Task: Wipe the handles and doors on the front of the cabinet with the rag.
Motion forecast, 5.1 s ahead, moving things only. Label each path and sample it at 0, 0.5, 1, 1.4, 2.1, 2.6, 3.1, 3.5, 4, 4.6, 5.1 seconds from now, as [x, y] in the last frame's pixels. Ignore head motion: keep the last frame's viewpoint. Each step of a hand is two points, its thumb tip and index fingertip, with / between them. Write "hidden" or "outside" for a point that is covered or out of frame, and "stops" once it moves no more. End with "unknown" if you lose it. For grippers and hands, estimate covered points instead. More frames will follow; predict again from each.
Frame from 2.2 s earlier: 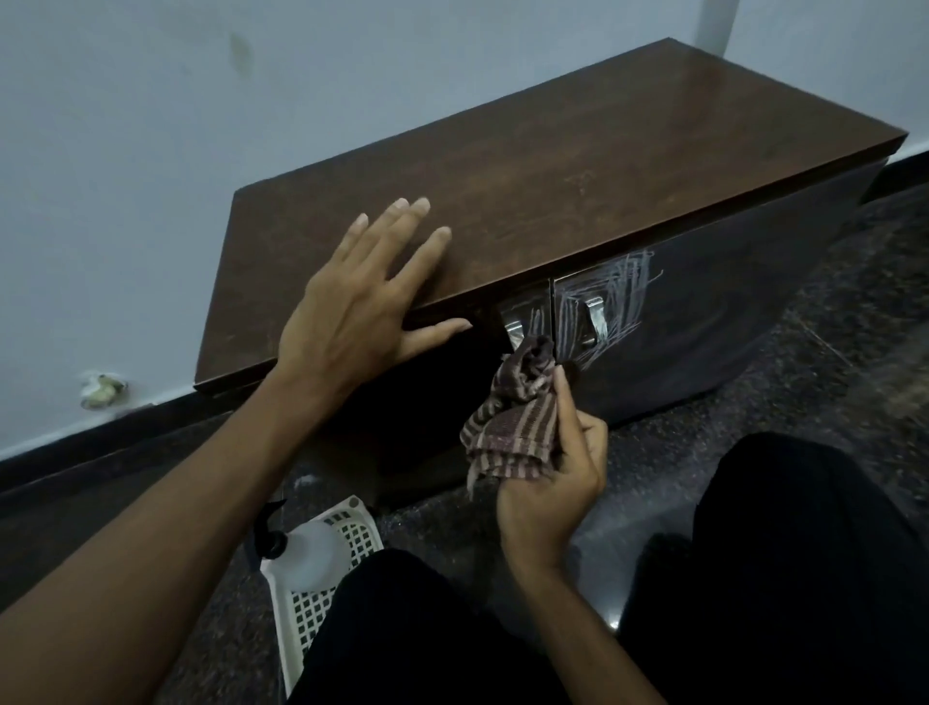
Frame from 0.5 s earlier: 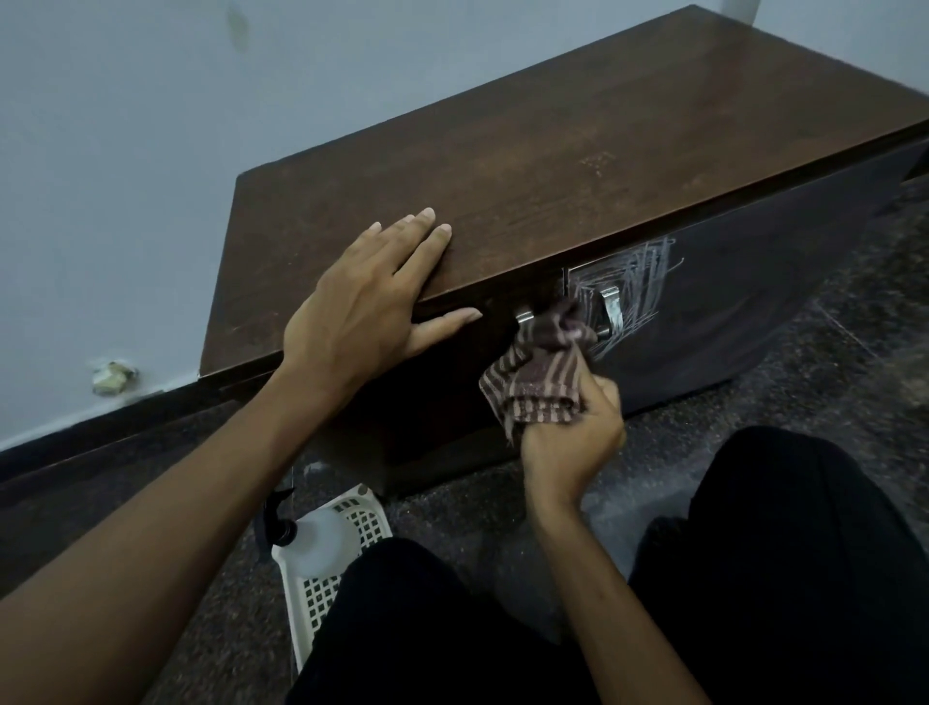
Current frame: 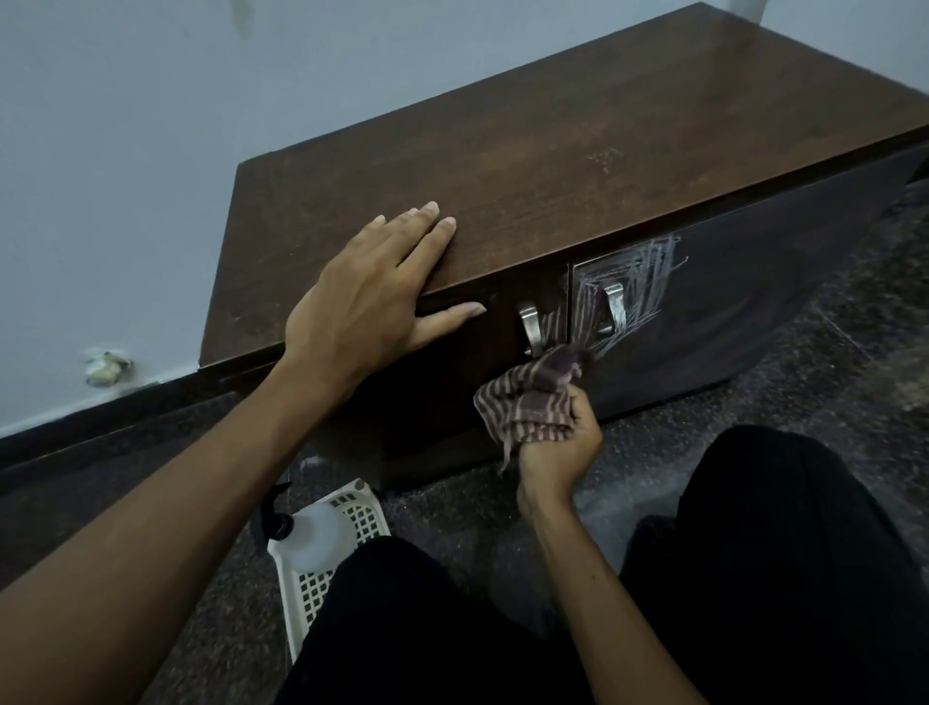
brown striped rag: [528, 398] [532, 358] [546, 410] [567, 330] [558, 373] [547, 332] [555, 394] [482, 409] [470, 388] [469, 387] [551, 404]
right hand: [537, 393]/[541, 376] [539, 360]/[560, 330] [559, 409]/[568, 390] [594, 310]/[615, 276] [599, 363]/[576, 336] [585, 314]/[572, 288] [585, 400]/[569, 356] [513, 421]/[512, 364] [489, 408]/[511, 351] [480, 397]/[514, 353] [553, 407]/[580, 386]

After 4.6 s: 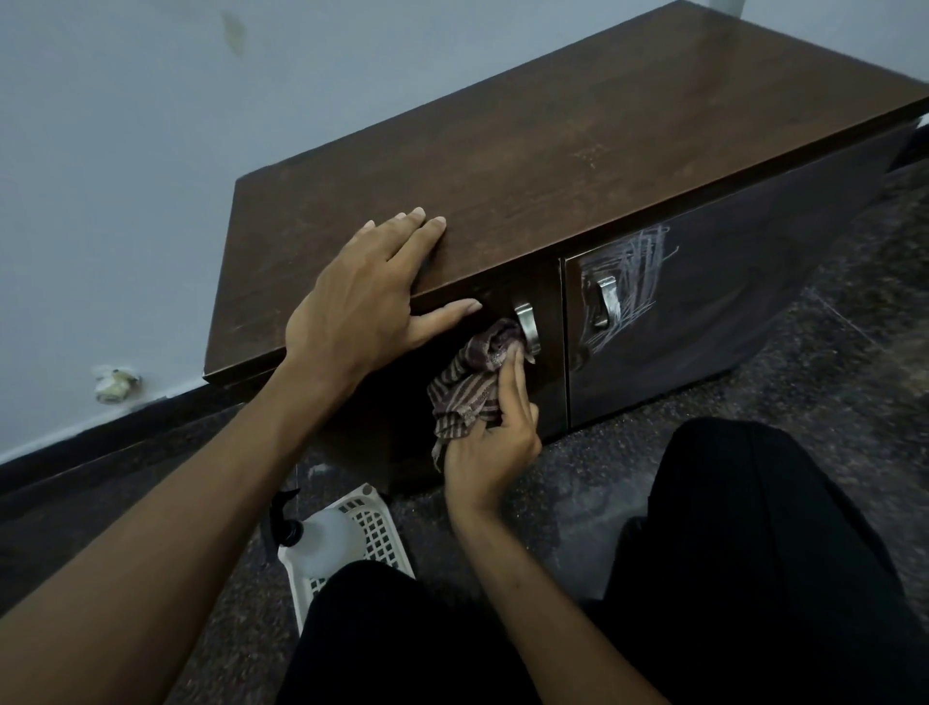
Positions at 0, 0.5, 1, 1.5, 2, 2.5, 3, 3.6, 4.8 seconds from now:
brown striped rag: [469, 385] [552, 401] [491, 432] [503, 433] [542, 403] [605, 331] [592, 297] [563, 317] [608, 284]
left hand: [470, 297]/[429, 215] [469, 298]/[429, 218] [468, 296]/[427, 217] [470, 296]/[428, 215] [470, 297]/[427, 216] [503, 291]/[490, 200] [548, 268]/[540, 174] stops
right hand: [481, 395]/[512, 350] [554, 403]/[579, 382] [489, 440]/[492, 422] [494, 440]/[505, 436] [546, 412]/[542, 400] [619, 329]/[638, 294] [630, 289]/[634, 253] [602, 297]/[595, 292] [625, 279]/[652, 242]

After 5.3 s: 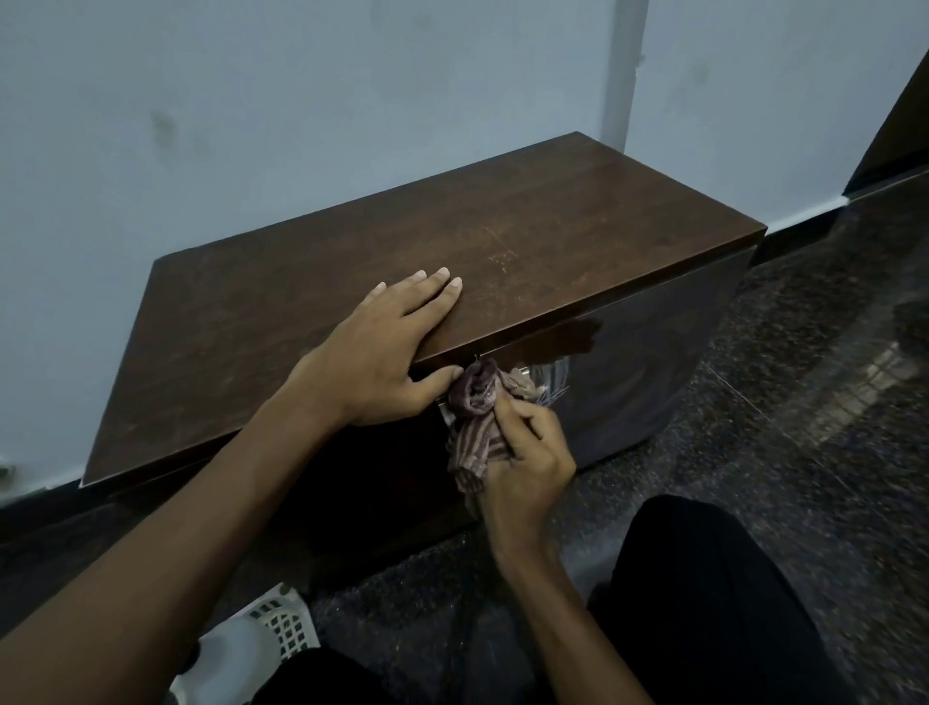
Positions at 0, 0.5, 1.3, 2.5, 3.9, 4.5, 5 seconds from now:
brown striped rag: [478, 419] [571, 353] [476, 412] [479, 447] [532, 490] [582, 365] [566, 399]
left hand: [459, 370]/[456, 278] [456, 372]/[453, 280] [443, 374]/[456, 284] stops
right hand: [499, 409]/[505, 378] [577, 357]/[566, 347] [502, 400]/[502, 367] [482, 448]/[490, 427] [567, 447]/[523, 459] [572, 370]/[611, 342] [563, 418]/[588, 387]

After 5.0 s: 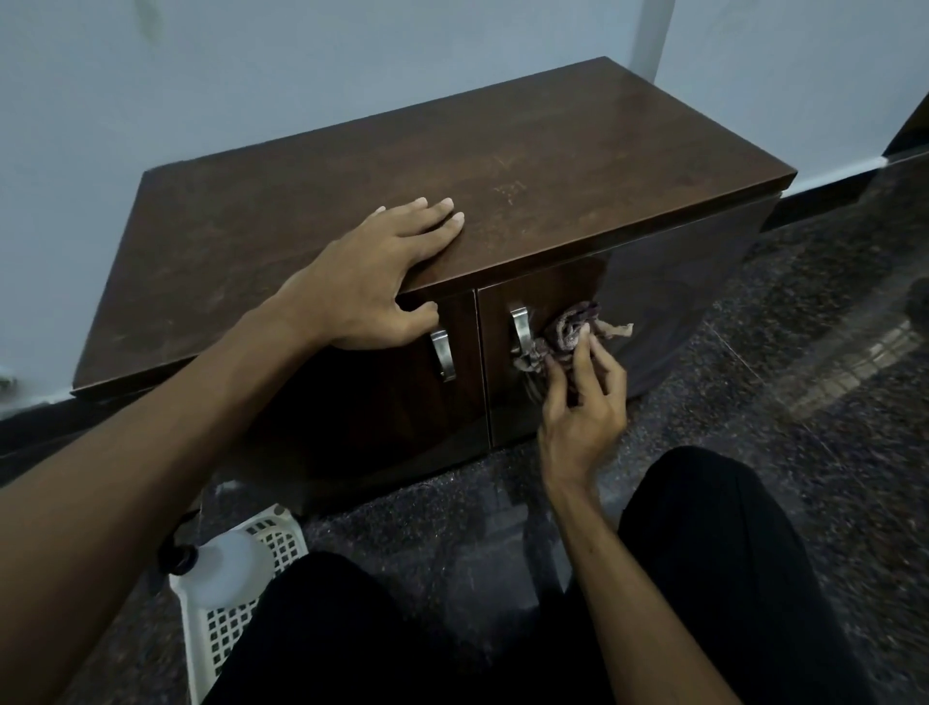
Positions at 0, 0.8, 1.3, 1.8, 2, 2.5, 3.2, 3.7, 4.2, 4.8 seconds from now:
brown striped rag: [562, 346] [561, 300] [561, 359] [562, 323] [556, 345] [564, 333] [565, 324] [521, 396] [511, 383] [500, 397]
right hand: [557, 365]/[585, 335] [558, 327]/[579, 297] [549, 362]/[582, 337] [551, 338]/[586, 310] [546, 351]/[582, 325] [555, 334]/[584, 323] [554, 324]/[579, 319] [533, 383]/[550, 388] [530, 367]/[552, 364] [521, 379]/[540, 374]

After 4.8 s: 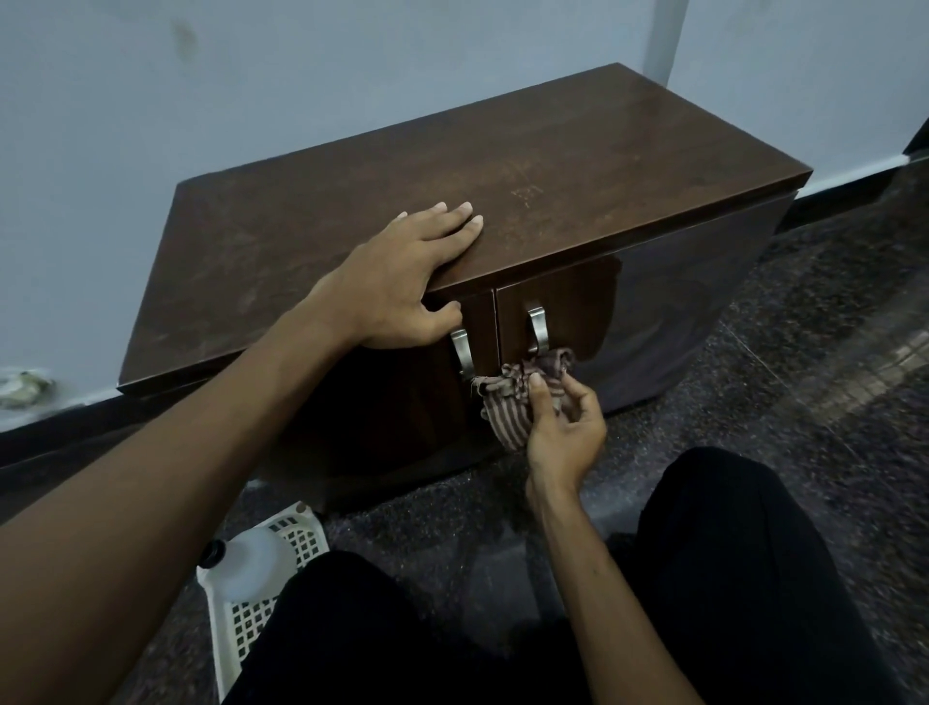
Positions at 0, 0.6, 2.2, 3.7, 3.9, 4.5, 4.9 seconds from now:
brown striped rag: [518, 395] [554, 319] [726, 240] [655, 353] [480, 441] [460, 436] [445, 432]
right hand: [539, 377]/[558, 372] [538, 333]/[560, 304] [705, 258]/[748, 242] [660, 347]/[684, 343] [493, 427]/[513, 425] unknown

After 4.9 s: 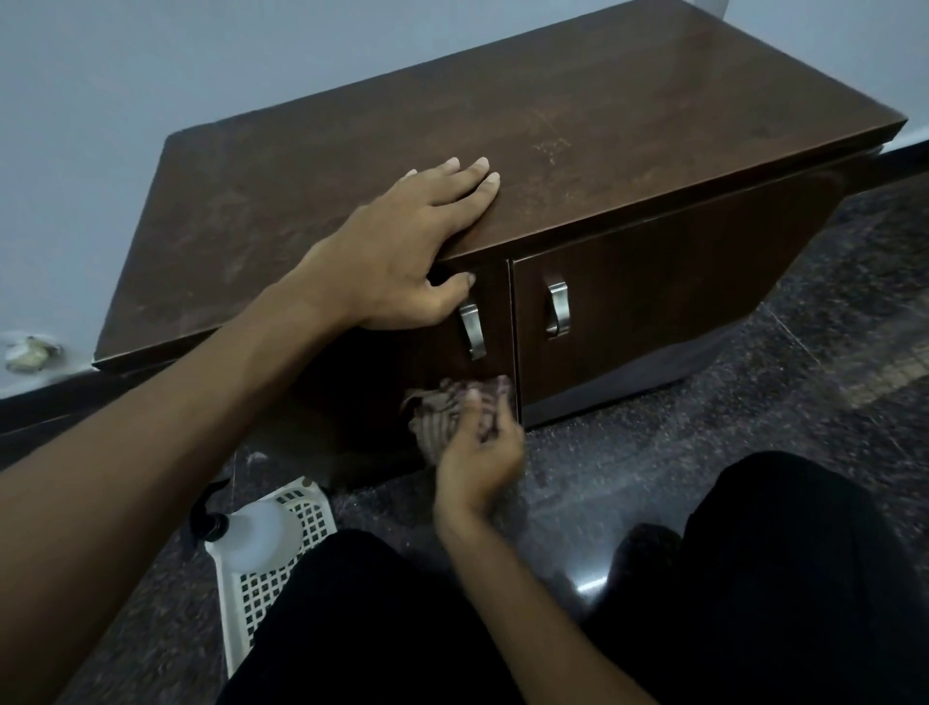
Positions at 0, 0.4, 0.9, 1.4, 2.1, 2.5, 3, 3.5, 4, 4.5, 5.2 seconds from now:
brown striped rag: [453, 414] [613, 339] [514, 388] [496, 376] [497, 309] [493, 297] [497, 379] [499, 365] [506, 346] [510, 353] [511, 344]
left hand: [469, 282]/[493, 177] [468, 279]/[492, 177] [470, 279]/[492, 174] [470, 280]/[490, 175] [461, 281]/[489, 179] [442, 258]/[491, 190] [438, 253]/[495, 196] [489, 293]/[498, 185] [477, 282]/[498, 174] stops
right hand: [473, 392]/[502, 385] [630, 321]/[662, 321] [536, 369]/[557, 366] [513, 352]/[533, 350] [501, 338]/[507, 309] [490, 329]/[486, 290] [500, 400]/[500, 368] [512, 376]/[510, 342] [527, 327]/[556, 306] [535, 325]/[555, 326] [525, 328]/[545, 324]

